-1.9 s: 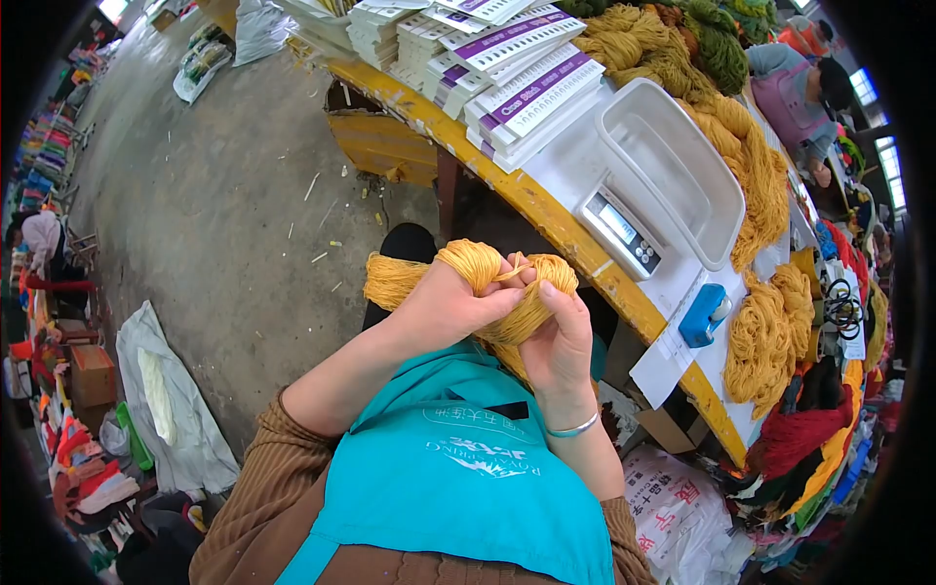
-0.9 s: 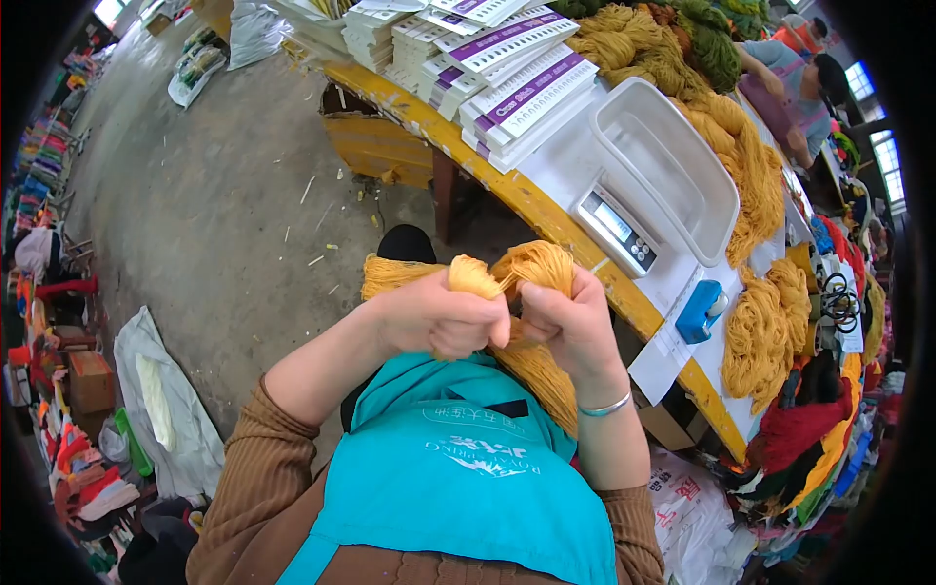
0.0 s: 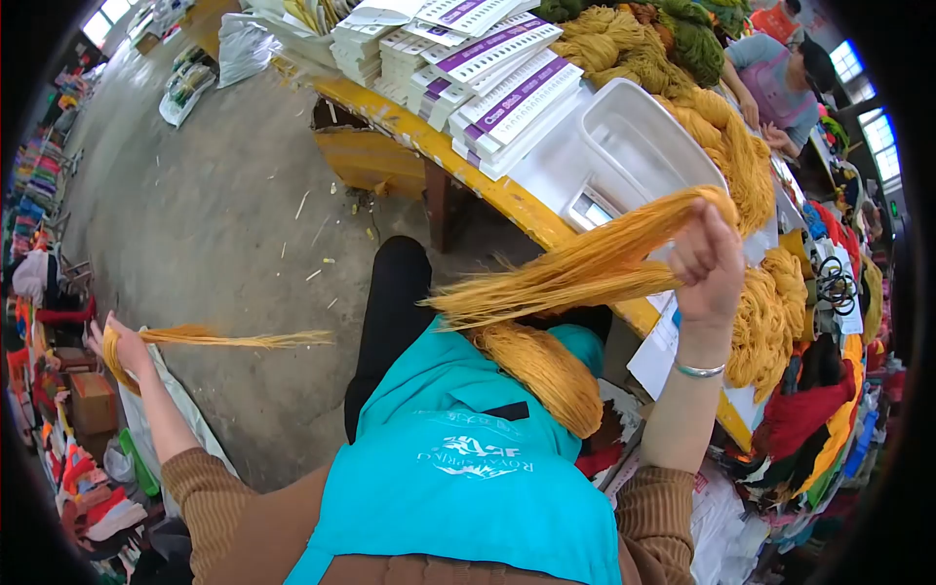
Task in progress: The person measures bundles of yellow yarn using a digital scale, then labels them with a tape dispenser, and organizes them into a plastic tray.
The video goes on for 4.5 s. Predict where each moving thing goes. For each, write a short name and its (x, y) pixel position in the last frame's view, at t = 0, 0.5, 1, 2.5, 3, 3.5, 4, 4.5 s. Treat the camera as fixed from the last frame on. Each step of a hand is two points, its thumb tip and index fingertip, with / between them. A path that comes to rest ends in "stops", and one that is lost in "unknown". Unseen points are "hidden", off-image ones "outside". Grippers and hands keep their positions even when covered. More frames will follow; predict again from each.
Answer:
yellow yarn bundle: (600, 260) (492, 276) (528, 363) (509, 312) (531, 301) (472, 291) (454, 324) (477, 298)
small white label: hidden hidden hidden (658, 344) (611, 362) (531, 307) (534, 291) (514, 351)
left hand: (112, 315)/(100, 314) (230, 299)/(278, 265) (528, 351)/(522, 393) (507, 297)/(510, 343) (539, 297)/(549, 328) (528, 303)/(518, 333) (534, 324)/(536, 302) (524, 328)/(507, 350)
right hand: (714, 211)/(694, 205) (545, 279)/(558, 270) (561, 391)/(560, 381) (658, 345)/(662, 346) (618, 361)/(636, 342) (537, 317)/(540, 267) (557, 294)/(541, 263) (528, 365)/(519, 356)

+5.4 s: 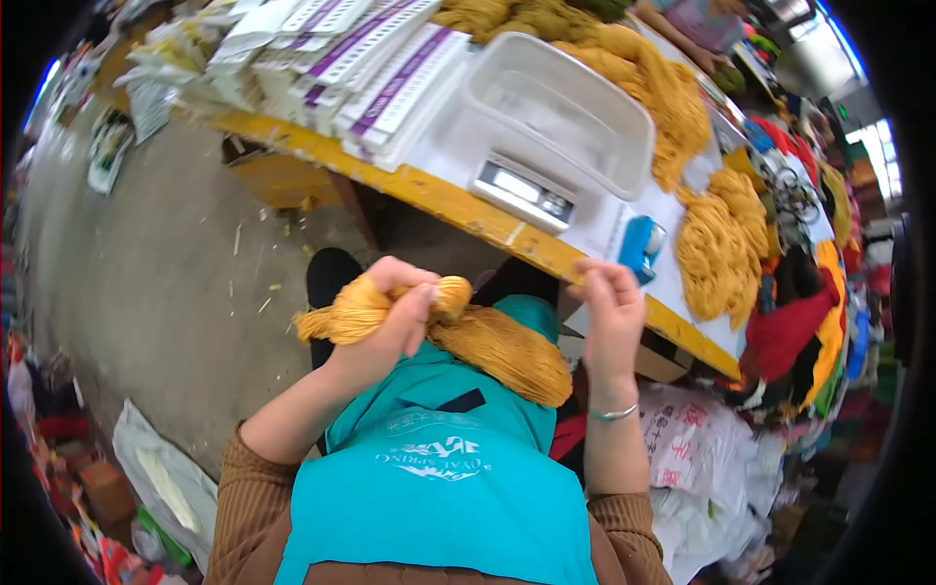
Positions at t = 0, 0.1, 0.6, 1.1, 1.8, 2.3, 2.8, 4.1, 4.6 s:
yellow yarn bundle: (366, 309) (365, 304) (364, 310) (363, 309) (367, 291) (360, 295) (355, 300) (472, 351) (514, 371)
small white label: (434, 294) (427, 291) (427, 292) (423, 290) (437, 286) (429, 286) hidden (546, 366) (669, 435)
left hand: (425, 292)/(432, 288) (419, 286)/(425, 282) (418, 292)/(423, 289) (413, 291)/(421, 288) (428, 268)/(435, 279) (419, 270)/(428, 281) (420, 290)/(421, 299) (450, 373)/(452, 347) (378, 328)/(399, 303)
right hand: (596, 277)/(591, 267) (672, 272)/(670, 270) (652, 260)/(651, 264) (643, 271)/(644, 275) (456, 299)/(449, 295) (440, 278)/(438, 274) (438, 289)/(433, 276) (570, 381)/(570, 346) (714, 454)/(721, 439)

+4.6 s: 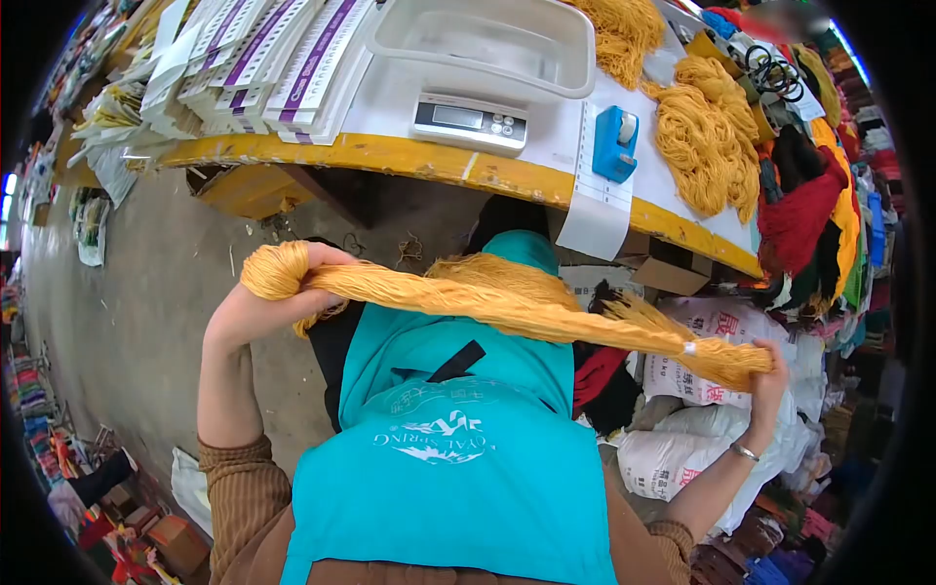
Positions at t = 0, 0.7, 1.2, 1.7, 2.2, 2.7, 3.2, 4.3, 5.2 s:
yellow yarn bundle: (497, 309) (236, 272) outside outside outside outside outside outside (477, 49)
thick yellow yarn skein: (626, 22) (626, 22) (626, 22) (626, 22) (626, 22) (626, 22) (626, 22) (626, 22) outside
left hand: (334, 296)/(349, 266) (267, 310)/(249, 218) (340, 285)/(288, 187) (358, 298)/(350, 248) (366, 269)/(370, 236) (399, 292)/(407, 268) (401, 289)/(408, 268) (419, 275)/(427, 255) (402, 263)/(410, 250)
right hand: (751, 363)/(755, 345) (180, 308)/(186, 302) unknown

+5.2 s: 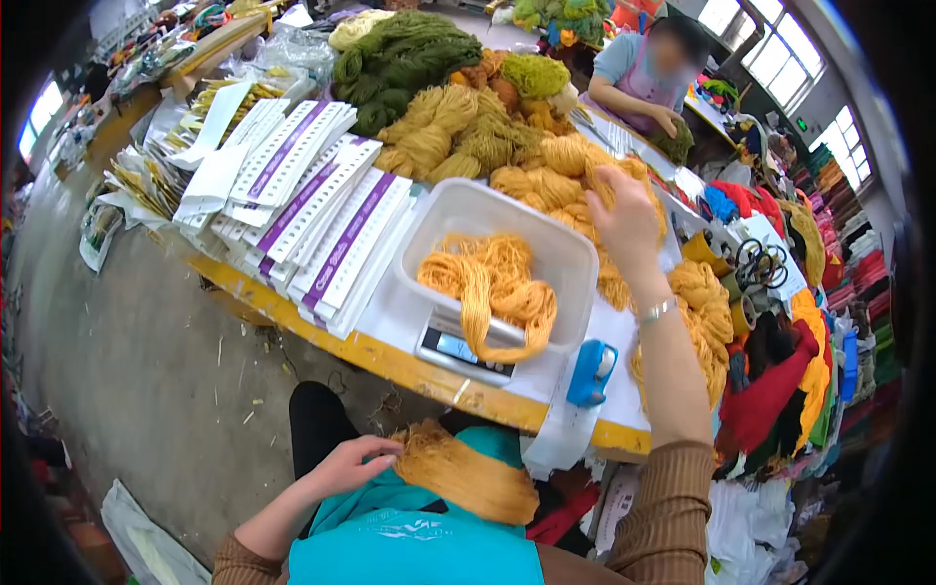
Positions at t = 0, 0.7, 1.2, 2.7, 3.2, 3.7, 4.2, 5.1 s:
thick yellow yarn skein: (600, 173) (614, 178) (730, 107) (189, 518) (165, 512) (183, 510) (165, 559) (221, 475)
left hand: (391, 462)/(399, 449) (372, 439)/(379, 427) (372, 446)/(380, 425) (203, 430)/(188, 388) (177, 438)/(184, 376) (169, 403)/(240, 414) (309, 537)/(261, 448) (305, 458)/(291, 397)
right hand: (593, 197)/(600, 170) (662, 157)/(660, 152) (805, 96)/(795, 81) (230, 440)/(193, 422) (206, 398)/(183, 360) (227, 421)/(198, 401) (317, 411)/(271, 392) (314, 428)/(306, 414)

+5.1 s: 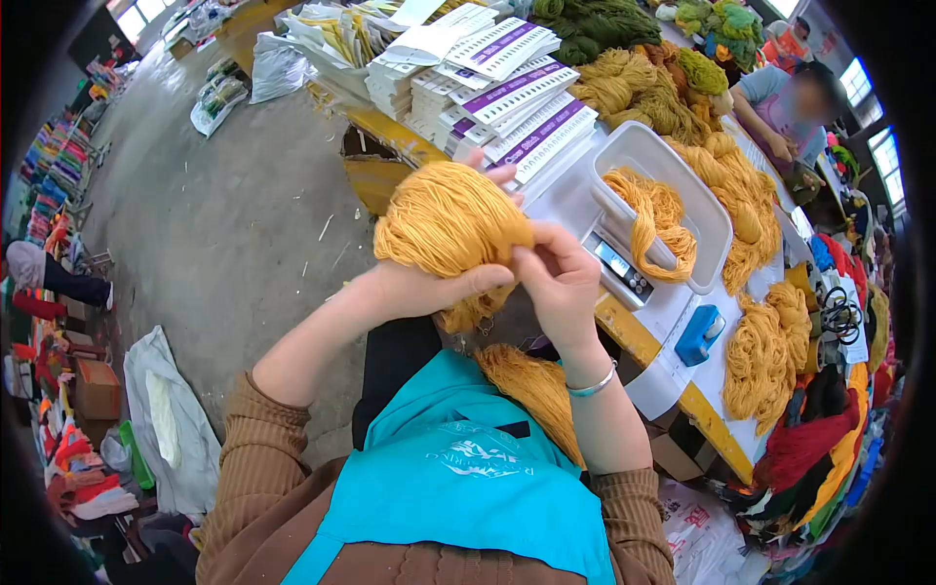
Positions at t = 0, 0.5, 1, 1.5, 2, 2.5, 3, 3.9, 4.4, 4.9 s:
thick yellow yarn skein: (450, 227) (463, 235) (438, 257) (291, 274) (240, 358) (223, 392) (280, 340) (310, 326) (321, 303) (400, 287)
left hand: (508, 267)/(520, 205) (481, 245)/(489, 217) (419, 251)/(437, 240) (164, 276)/(168, 291) unknown
right hand: (519, 247)/(516, 232) (534, 243)/(531, 228) (554, 221)/(543, 247) (671, 46)/(673, 74) unknown

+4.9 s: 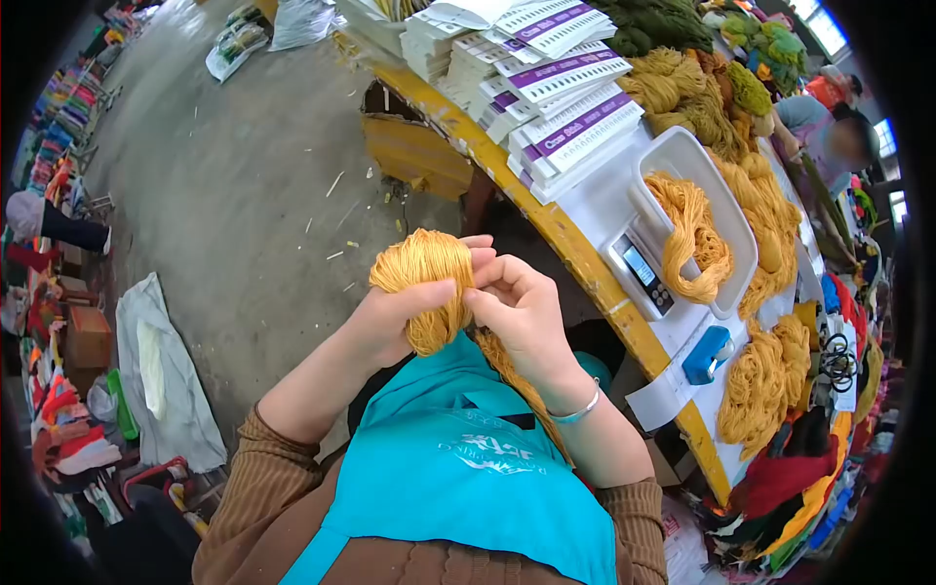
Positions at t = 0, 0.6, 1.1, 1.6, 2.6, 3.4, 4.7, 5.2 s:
yellow yarn bundle: (689, 234) (689, 234) (689, 234) (689, 234) (689, 234) (689, 234) (716, 229) (841, 208)
thick yellow yarn skein: (424, 275) (421, 268) (332, 258) (302, 276) (275, 318) (318, 285) (330, 286) (338, 290)
left hand: (446, 280)/(480, 248) (438, 293)/(461, 268) (242, 206)/(245, 223) (187, 312)/(193, 315) (191, 298)/(198, 304) (246, 243)/(251, 251) (261, 232)/(267, 246) (219, 241)/(265, 183)
right hand: (465, 295)/(468, 284) (491, 283)/(490, 272) (515, 222)/(503, 246) unknown

